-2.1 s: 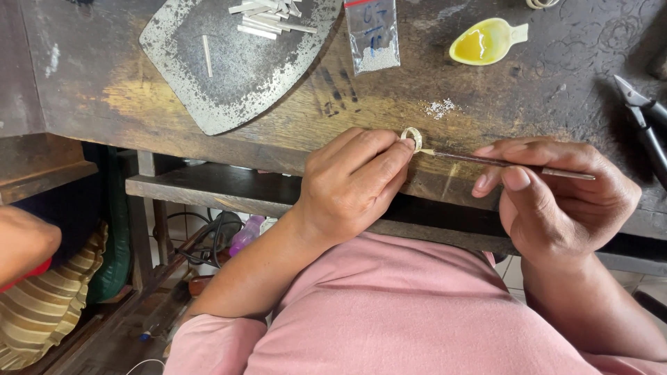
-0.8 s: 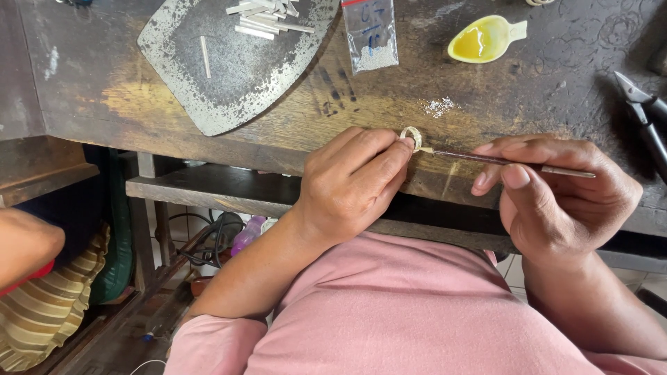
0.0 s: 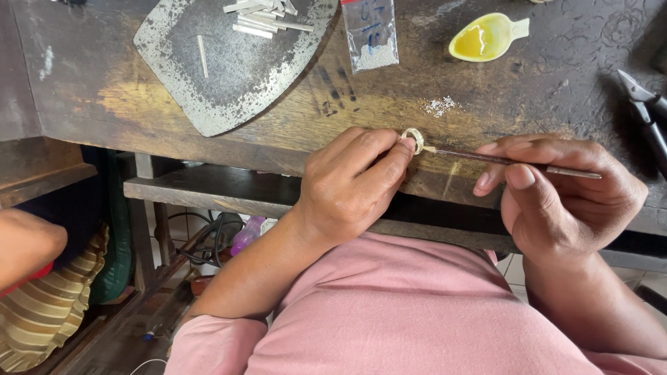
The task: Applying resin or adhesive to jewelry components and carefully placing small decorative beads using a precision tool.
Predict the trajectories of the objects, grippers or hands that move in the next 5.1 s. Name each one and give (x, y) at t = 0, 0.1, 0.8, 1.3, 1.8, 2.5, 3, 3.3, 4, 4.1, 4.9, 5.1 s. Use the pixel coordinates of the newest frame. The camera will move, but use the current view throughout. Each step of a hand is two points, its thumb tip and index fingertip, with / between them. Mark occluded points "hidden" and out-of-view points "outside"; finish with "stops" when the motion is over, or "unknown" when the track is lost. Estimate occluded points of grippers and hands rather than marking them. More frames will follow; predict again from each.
right hand: (517, 170)/(524, 161) (518, 168)/(525, 159) (516, 172)/(524, 160) (515, 170)/(527, 161) (519, 169)/(529, 162) (516, 171)/(532, 163) (515, 170)/(526, 160) (513, 170)/(525, 163) (530, 162)/(531, 151) (534, 157)/(534, 150) (519, 165)/(521, 156) (514, 167)/(519, 158)

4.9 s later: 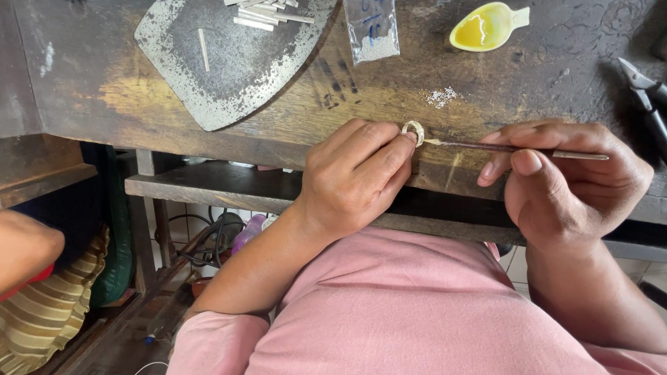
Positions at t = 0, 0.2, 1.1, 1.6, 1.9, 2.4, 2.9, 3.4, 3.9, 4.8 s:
ornate silver ring: (414, 133) (414, 133) (413, 132) (411, 134) (409, 138) (412, 151) (411, 147) (454, 98) (452, 102) (441, 86)
thin brown paintbrush: (516, 149) (514, 149) (513, 150) (523, 144) (525, 139) (525, 139) (525, 137) outside (597, 18) (602, 18)
left hand: (409, 136)/(411, 140) (410, 135)/(410, 140) (410, 137)/(412, 139) (406, 138)/(407, 143) (405, 142)/(404, 153) (404, 155)/(408, 159) (400, 151)/(403, 154) (436, 98)/(451, 89) (441, 102)/(446, 95) (428, 88)/(435, 83)
right hand: (522, 153)/(523, 144) (516, 155)/(521, 146) (517, 155)/(524, 151) (533, 144)/(533, 137) (536, 138)/(531, 135) (532, 141)/(525, 132) (534, 138)/(523, 131) outside (599, 3)/(593, 12) (607, 4)/(597, 16)

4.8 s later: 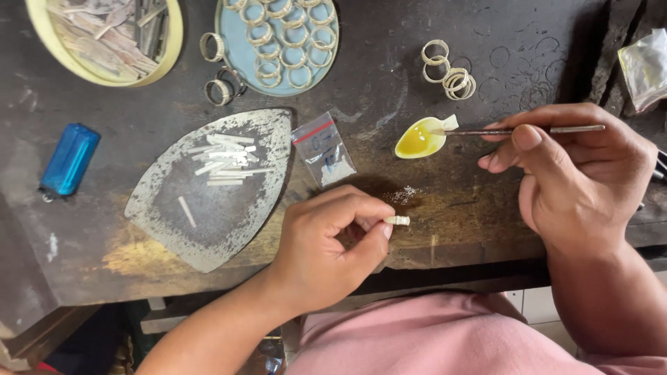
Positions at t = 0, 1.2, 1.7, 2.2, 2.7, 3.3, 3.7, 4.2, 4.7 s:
ornate silver ring: (397, 221) (401, 267) stops
thin brown paintbrush: (516, 131) (490, 262) (483, 264) (484, 261) (549, 174) (510, 140) (535, 166) (502, 249) (486, 263)
left hand: (387, 222)/(391, 221) (386, 266)/(384, 283) (383, 266)/(385, 284) (384, 265)/(385, 285) (393, 263)/(389, 280) (391, 258)/(389, 271) (392, 263)/(390, 276) (387, 267)/(384, 281) (389, 265)/(385, 283)
right hand: (515, 125)/(512, 124) (500, 267)/(493, 254) (486, 269)/(485, 254) (489, 266)/(487, 252) (551, 173)/(547, 163) (507, 141)/(508, 134) (541, 167)/(534, 159) (513, 255)/(504, 241) (490, 271)/(487, 253)

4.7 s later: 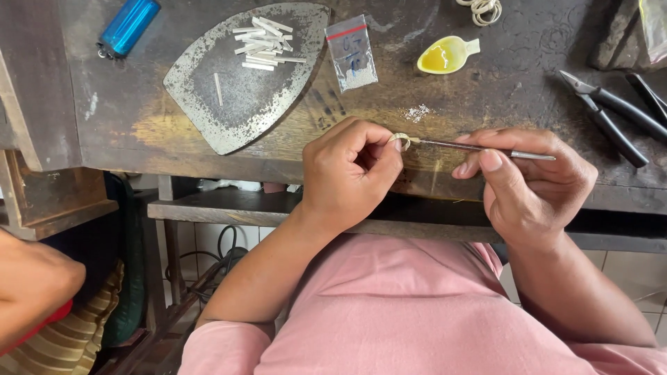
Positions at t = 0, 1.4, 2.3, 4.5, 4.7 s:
thin brown paintbrush: (482, 148) (484, 150) (540, 113) outside (600, 142)
left hand: (391, 141)/(384, 155) (392, 141)/(387, 153) (392, 145)/(398, 136) (391, 139)/(398, 133) (393, 136)/(397, 128)
right hand: (485, 151)/(484, 142) (487, 151)/(487, 146) (549, 107)/(539, 107) outside (636, 133)/(567, 118)

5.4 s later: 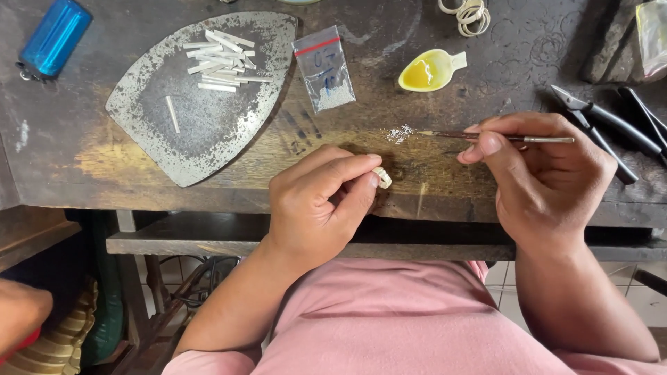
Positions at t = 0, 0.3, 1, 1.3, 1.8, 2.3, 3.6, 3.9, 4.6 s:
thin brown paintbrush: (495, 136) (495, 135) (489, 169) (478, 172) (477, 171) (479, 173) (480, 177) stops
right hand: (484, 131)/(487, 134) (483, 130)/(487, 133) (497, 168)/(487, 162) (479, 173)/(473, 166) (474, 170)/(472, 164) (479, 173)/(473, 165) (480, 180)/(473, 168) stops

